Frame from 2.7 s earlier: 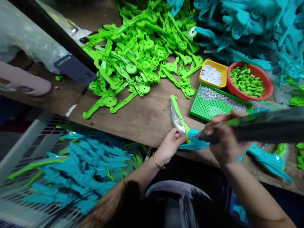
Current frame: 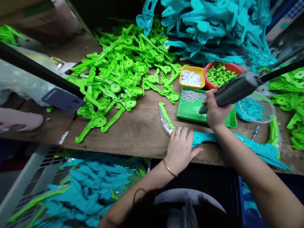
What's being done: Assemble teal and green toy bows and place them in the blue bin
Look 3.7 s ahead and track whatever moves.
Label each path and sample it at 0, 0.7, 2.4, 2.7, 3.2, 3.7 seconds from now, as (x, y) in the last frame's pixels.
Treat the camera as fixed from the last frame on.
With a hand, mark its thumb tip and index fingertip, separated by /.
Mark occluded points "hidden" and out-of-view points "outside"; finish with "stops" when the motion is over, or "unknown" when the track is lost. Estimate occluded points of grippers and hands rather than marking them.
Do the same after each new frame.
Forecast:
teal and green toy bow: (222, 139) (220, 139) (212, 136) stops
gray electric screwdriver: (233, 91) (242, 130) (243, 129) (262, 91) (245, 95) (245, 95)
left hand: (201, 149)/(193, 134) (201, 143)/(192, 133) (195, 136)/(195, 131) (196, 139)/(194, 135) (200, 140)/(198, 134) (218, 153)/(209, 130)
right hand: (209, 92)/(215, 90) (200, 132)/(211, 120) (201, 132)/(211, 120) (228, 93)/(239, 88) (216, 96)/(224, 91) (219, 94)/(224, 93)

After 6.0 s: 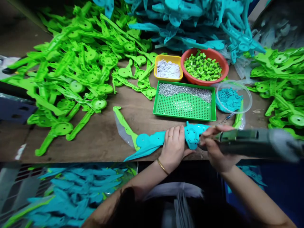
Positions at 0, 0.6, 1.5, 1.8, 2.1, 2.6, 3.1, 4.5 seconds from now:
teal and green toy bow: (191, 136) (176, 136) stops
gray electric screwdriver: (252, 143) (231, 83) (233, 87) (231, 87) (254, 124) (239, 132) (226, 83) (246, 121)
left hand: (193, 150)/(182, 128) (191, 141)/(182, 132) stops
right hand: (208, 137)/(221, 123) (202, 86)/(208, 84) (205, 87)/(210, 86) (205, 87)/(211, 85) (212, 123)/(226, 109) (196, 132)/(208, 119) (199, 86)/(206, 83) (206, 123)/(216, 113)

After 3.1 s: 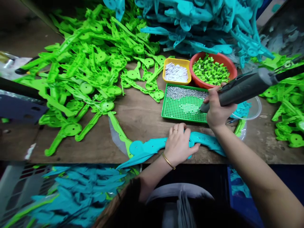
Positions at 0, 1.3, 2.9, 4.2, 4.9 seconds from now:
teal and green toy bow: (184, 139) (183, 139) (179, 138) stops
gray electric screwdriver: (240, 89) (263, 129) (273, 147) (296, 147) (270, 85)
left hand: (198, 144)/(189, 135) (197, 143)/(190, 134) (211, 150)/(200, 134) (211, 153)/(200, 133) (211, 153)/(200, 134)
right hand: (211, 91)/(218, 88) (219, 128)/(229, 119) (219, 142)/(231, 128) (272, 140)/(296, 129) (232, 89)/(240, 87)

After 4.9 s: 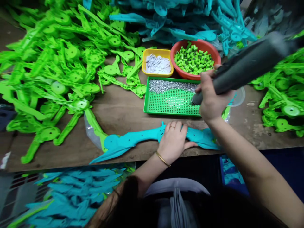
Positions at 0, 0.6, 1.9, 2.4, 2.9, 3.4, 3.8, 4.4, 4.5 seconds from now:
teal and green toy bow: (164, 133) (164, 134) (164, 134) (159, 140) (159, 140) (160, 140) (160, 140) (155, 143) (155, 143)
gray electric screwdriver: (242, 68) (234, 69) hidden (227, 71) (218, 75) (302, 158) (261, 113) (224, 73) (224, 73)
left hand: (198, 145)/(186, 128) (198, 147)/(185, 128) (210, 148)/(205, 129) (205, 159)/(200, 168) (208, 151)/(204, 159) (210, 152)/(207, 163) (210, 152)/(207, 164) (202, 167)/(201, 172) (201, 170)/(199, 176)
right hand: (206, 76)/(214, 73) (200, 76)/(205, 73) unknown

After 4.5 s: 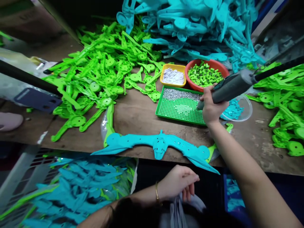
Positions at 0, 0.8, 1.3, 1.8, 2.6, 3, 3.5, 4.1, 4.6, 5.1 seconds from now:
teal and green toy bow: (161, 144) (159, 143) (159, 144) (160, 145) (155, 146) (155, 146) (156, 145) (162, 141) (180, 132) (222, 138)
gray electric screwdriver: (229, 88) (300, 151) (274, 124) (220, 92) (303, 125) (285, 123) (262, 115) (291, 70) stops
left hand: (201, 177)/(199, 184) (214, 171)/(213, 150) (212, 173)/(213, 150) (210, 171)/(213, 151) (207, 179)/(210, 157) (206, 178)/(210, 157) (192, 169)/(200, 161) (242, 196)/(272, 195) unknown
right hand: (205, 90)/(208, 89) (257, 139)/(270, 134) (235, 121)/(245, 113) (198, 91)/(201, 90) (276, 116)/(285, 115) (261, 116)/(265, 115) (247, 121)/(253, 114) (271, 215)/(286, 204) (294, 173)/(292, 159) (192, 181)/(193, 170)

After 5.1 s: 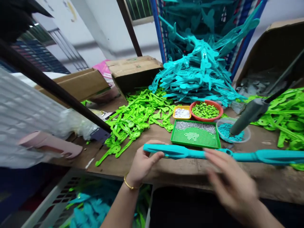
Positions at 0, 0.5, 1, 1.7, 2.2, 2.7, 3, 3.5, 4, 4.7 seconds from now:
teal and green toy bow: (227, 155) (224, 157) (225, 150) (215, 157) (224, 156) (207, 160) (195, 180) (189, 180) (189, 182) (167, 162)
left hand: (164, 153)/(163, 145) (169, 171)/(166, 146) (161, 154)/(169, 148) (173, 153)/(174, 147) (162, 160)/(165, 153) (151, 153)/(150, 152) (145, 153)/(142, 156) (170, 156)/(168, 152) (239, 185)/(227, 181) (211, 177)/(205, 167)
right hand: (199, 175)/(195, 156) (178, 161)/(173, 152) (180, 156)/(179, 136) (184, 155)/(178, 142) (175, 152)/(177, 142) (193, 161)/(195, 143) (257, 178)/(255, 181) (255, 219)/outside (252, 219)/(246, 226) (232, 193)/(219, 180)

